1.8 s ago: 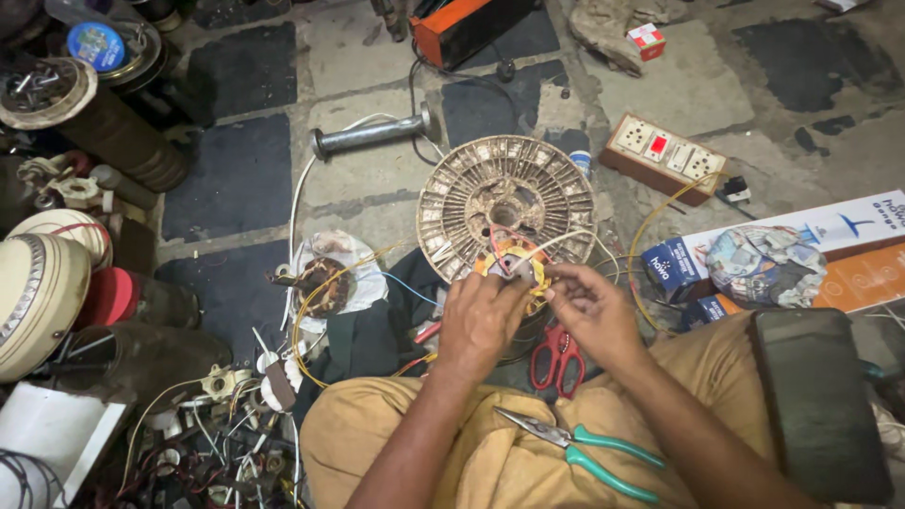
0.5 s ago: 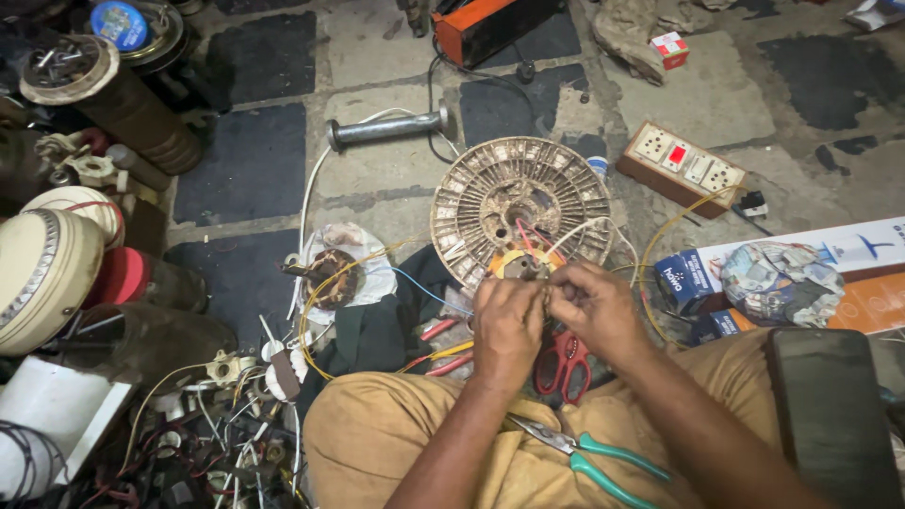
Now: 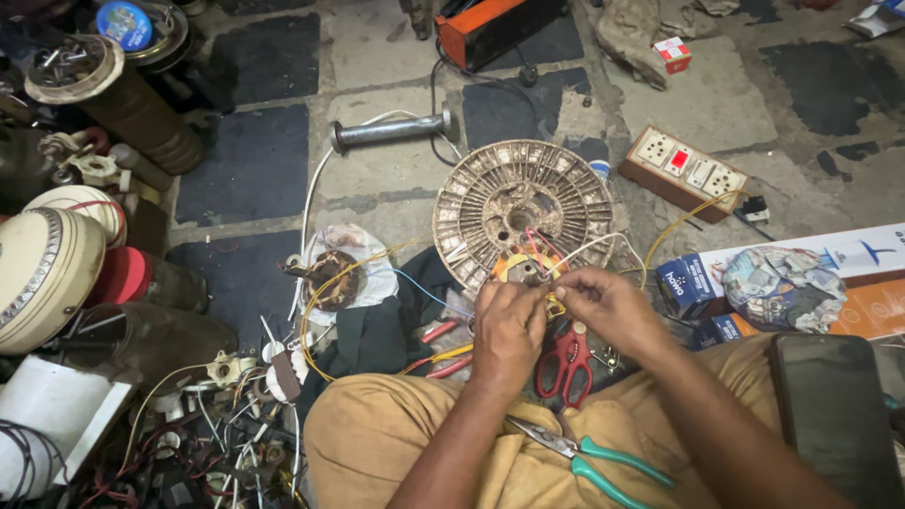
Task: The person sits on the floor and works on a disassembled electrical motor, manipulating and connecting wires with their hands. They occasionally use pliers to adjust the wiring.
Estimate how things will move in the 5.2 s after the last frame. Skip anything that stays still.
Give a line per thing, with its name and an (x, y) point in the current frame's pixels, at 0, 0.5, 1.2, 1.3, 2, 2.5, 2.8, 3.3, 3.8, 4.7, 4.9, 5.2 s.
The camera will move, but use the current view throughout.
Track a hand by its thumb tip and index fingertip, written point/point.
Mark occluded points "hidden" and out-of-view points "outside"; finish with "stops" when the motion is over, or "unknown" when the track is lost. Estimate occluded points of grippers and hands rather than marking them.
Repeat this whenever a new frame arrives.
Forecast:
left hand: (542, 304)/(544, 287) (543, 302)/(548, 291) (540, 304)/(543, 287) (541, 305)/(543, 287) (538, 301)/(539, 286) (528, 306)/(534, 284) (529, 303)/(533, 285) (528, 305)/(531, 290) (534, 308)/(535, 290) (524, 309)/(531, 292) (522, 304)/(527, 295) (519, 303)/(524, 292)
right hand: (561, 296)/(556, 291) (558, 299)/(555, 288) (561, 290)/(558, 281) (557, 291)/(555, 282) (556, 308)/(551, 282) (559, 298)/(544, 283) (555, 299)/(545, 279) (555, 301)/(544, 285) (558, 301)/(551, 283) (550, 305)/(542, 292) (547, 314)/(541, 280) (546, 295)/(534, 279)

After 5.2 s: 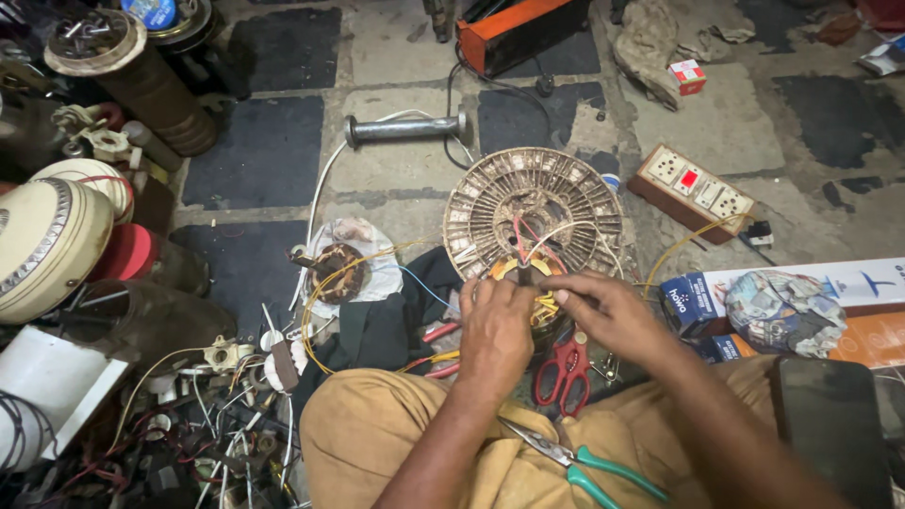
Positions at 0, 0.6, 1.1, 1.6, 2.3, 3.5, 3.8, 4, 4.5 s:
yellow-wound motor stator with lead wires: (527, 286) (519, 290) stops
left hand: (527, 305)/(532, 295) (532, 307)/(528, 298) (529, 312)/(528, 298) (523, 310)/(522, 302) (525, 319)/(527, 306) (510, 316)/(518, 300) (510, 320)/(521, 303) (509, 320)/(521, 302) (518, 320)/(521, 305)
right hand: (554, 299)/(542, 282) (546, 303)/(541, 296) (545, 304)/(547, 301) (542, 305)/(544, 299) (548, 311)/(544, 307) (537, 307)/(532, 298) (541, 309)/(534, 297) (541, 313)/(541, 293) (546, 319)/(536, 301)

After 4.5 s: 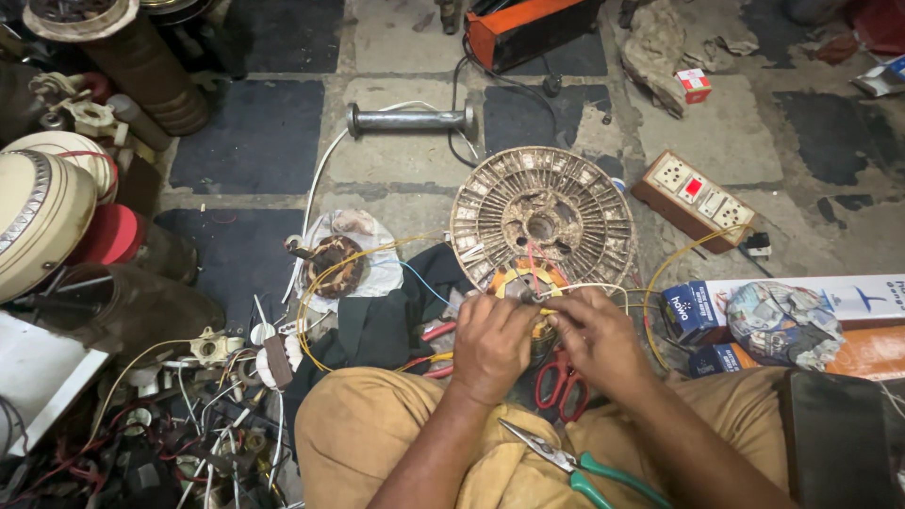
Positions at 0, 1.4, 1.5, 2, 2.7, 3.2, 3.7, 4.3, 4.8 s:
left hand: (532, 321)/(536, 306) (534, 325)/(533, 317) (535, 324)/(537, 315) (538, 327)/(544, 310) (536, 327)/(540, 313) (532, 328)/(533, 316) (537, 331)/(539, 316) (499, 323)/(504, 301) (502, 313)/(480, 280)

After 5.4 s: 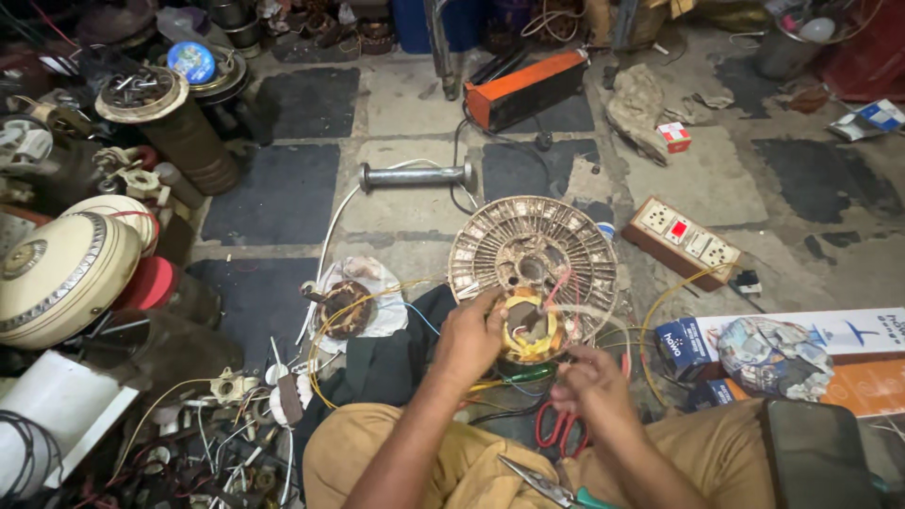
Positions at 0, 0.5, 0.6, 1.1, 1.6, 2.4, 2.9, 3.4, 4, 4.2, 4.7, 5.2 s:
left hand: (501, 310)/(495, 287) (509, 347)/(493, 329) (506, 343)/(495, 326) (505, 343)/(496, 324) (505, 348)/(502, 325) (500, 339)/(493, 325) (495, 340)/(483, 335) (499, 342)/(485, 336) (505, 366)/(484, 328) stops
right hand: (569, 370)/(571, 353) (533, 329)/(543, 307) (534, 319)/(537, 312) (542, 314)/(542, 303) (545, 316)/(548, 308) (560, 306)/(558, 310) (551, 311)/(549, 312) (573, 266)/(568, 275) (714, 230)/(696, 238) (632, 394)/(604, 394) (562, 437)/(559, 419) (531, 323)/(535, 315)

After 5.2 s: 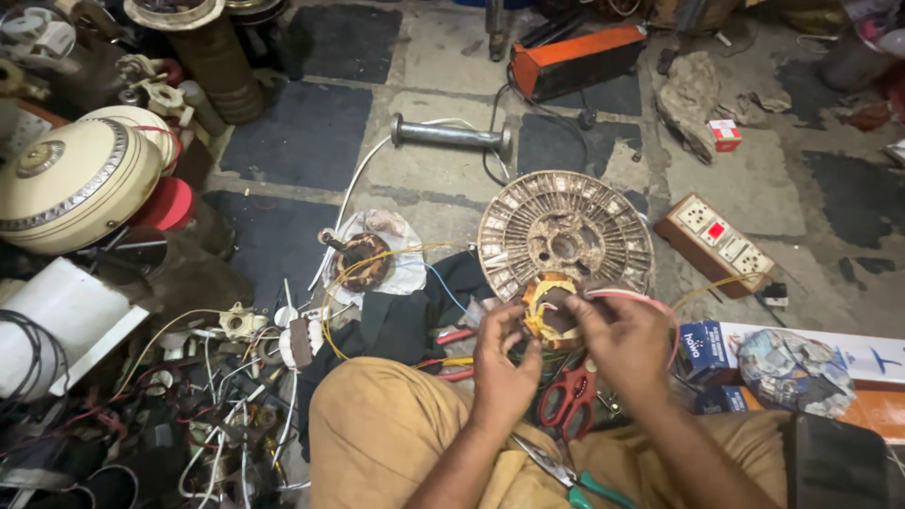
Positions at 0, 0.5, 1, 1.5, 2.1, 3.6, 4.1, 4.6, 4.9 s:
yellow-wound motor stator with lead wires: (557, 310) (557, 300) (557, 307) (546, 288) hidden (541, 281) stops
clear plastic packet with red label: hidden hidden hidden hidden outside outside (370, 432) (356, 456) (364, 448)
left hand: (531, 342)/(517, 306) (523, 345)/(517, 303) (539, 349)/(511, 298) (551, 336)/(511, 304) (383, 382)/(373, 351) outside (263, 419)/(274, 429) (269, 415)/(275, 391) (277, 400)/(278, 380)
right hand: (573, 301)/(577, 294) (579, 294)/(580, 281) (563, 323)/(583, 314) (563, 296)/(568, 277) (508, 380)/(507, 347) (542, 400)/(536, 401) (501, 422)/(490, 402) (448, 486)/(438, 468) (446, 479)/(433, 404)

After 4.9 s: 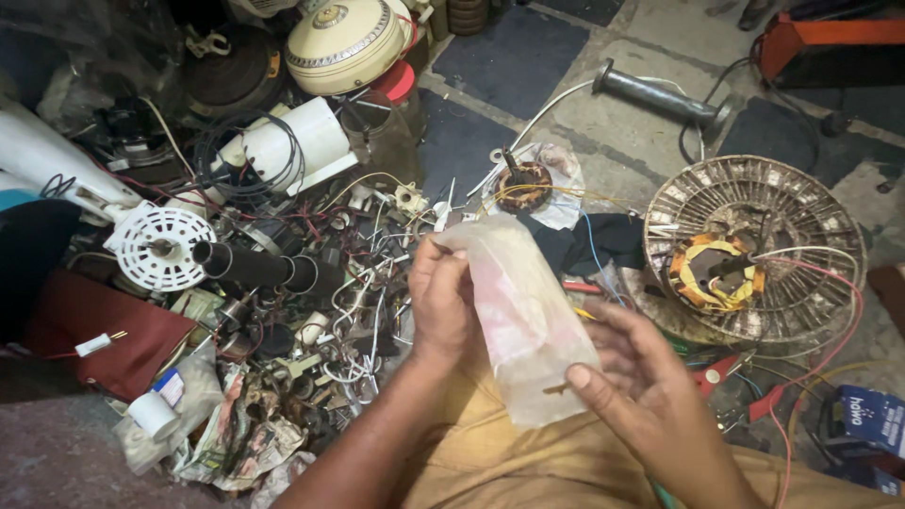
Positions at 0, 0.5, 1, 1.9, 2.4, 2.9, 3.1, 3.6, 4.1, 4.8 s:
yellow-wound motor stator with lead wires: (715, 273) (715, 273) (715, 273) (715, 273) (715, 273) (715, 273) (715, 273) (715, 273) (723, 298) (726, 298)
clear plastic packet with red label: (520, 320) (553, 307) (548, 294) (383, 339) (406, 337) (434, 334) (447, 332) stops
white cable tie: hidden hidden hidden (673, 457) hidden hidden hidden (705, 376) (748, 388) (734, 364)
left hand: (463, 254)/(469, 238) (523, 285)/(515, 260) (526, 284)/(514, 275) (374, 309)/(358, 302) (719, 470)/(738, 468) (631, 363)/(633, 358) (682, 380)/(686, 376) (689, 343)/(690, 344) (763, 290)/(797, 253) (761, 290)/(776, 264)
right hand: (578, 379)/(587, 318) (592, 365)/(615, 303) (587, 359)/(608, 340) (746, 460)/(762, 467) outside outside (799, 488)/(858, 459) (722, 420)/(708, 414) (749, 426)/(741, 420) (738, 401)/(728, 386)

